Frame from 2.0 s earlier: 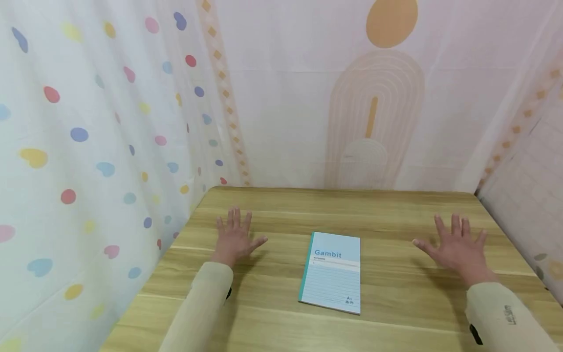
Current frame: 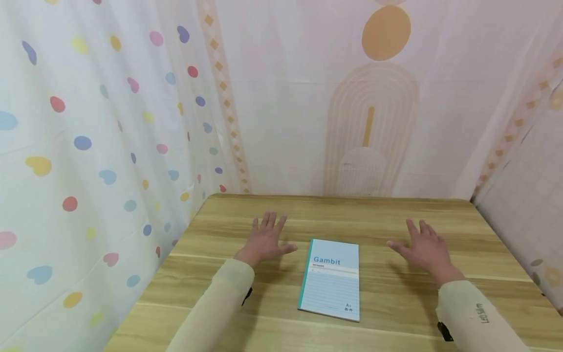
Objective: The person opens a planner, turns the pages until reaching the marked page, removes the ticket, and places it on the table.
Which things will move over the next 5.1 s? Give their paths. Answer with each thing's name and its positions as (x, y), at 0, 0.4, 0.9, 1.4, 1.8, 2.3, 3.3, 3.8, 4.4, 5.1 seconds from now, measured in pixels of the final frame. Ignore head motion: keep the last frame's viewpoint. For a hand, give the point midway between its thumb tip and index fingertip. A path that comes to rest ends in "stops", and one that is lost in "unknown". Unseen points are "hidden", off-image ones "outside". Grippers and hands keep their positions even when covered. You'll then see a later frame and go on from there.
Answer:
right hand: (385, 230) (373, 235) (354, 245) (345, 254) (344, 264) (343, 266) (343, 257) (341, 241) (336, 229) (332, 225)

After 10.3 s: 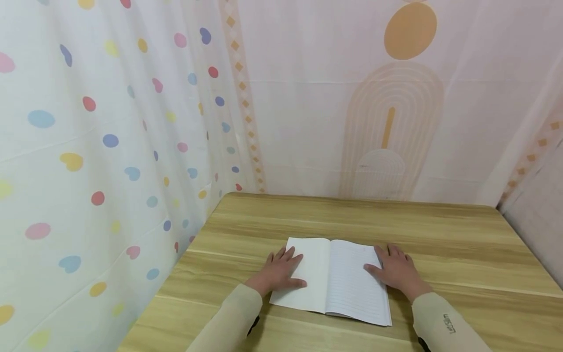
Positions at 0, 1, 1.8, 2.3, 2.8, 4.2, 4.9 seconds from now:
right hand: (356, 256) (356, 257) (355, 257) (350, 246) (339, 230) (330, 261) (364, 256)

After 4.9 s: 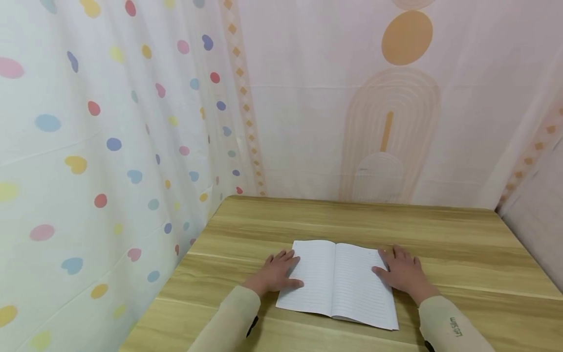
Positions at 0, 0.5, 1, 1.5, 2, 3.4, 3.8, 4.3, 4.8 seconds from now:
right hand: (363, 258) (362, 259) (364, 259) (360, 260) (357, 238) (311, 277) (351, 259) (361, 258) (361, 259)

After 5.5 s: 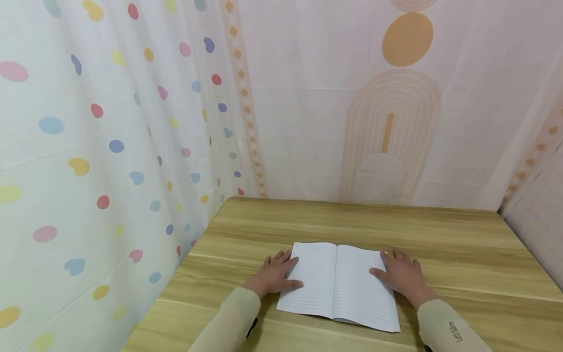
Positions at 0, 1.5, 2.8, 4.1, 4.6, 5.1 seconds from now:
right hand: (362, 260) (309, 269) unknown

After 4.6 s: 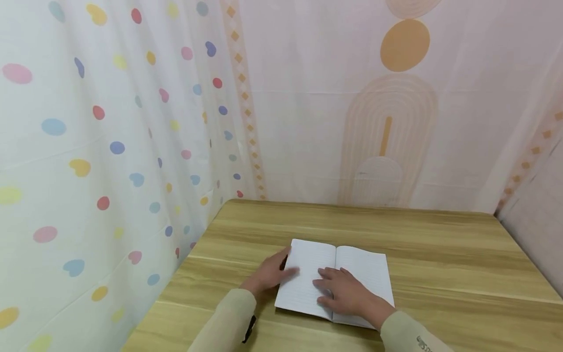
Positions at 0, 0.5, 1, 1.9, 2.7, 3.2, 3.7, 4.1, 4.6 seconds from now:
left hand: (281, 256) (284, 269) unknown
right hand: (304, 286) (359, 263) (364, 262) (360, 264) (306, 283) (351, 264) (363, 263) (361, 264) (357, 251)

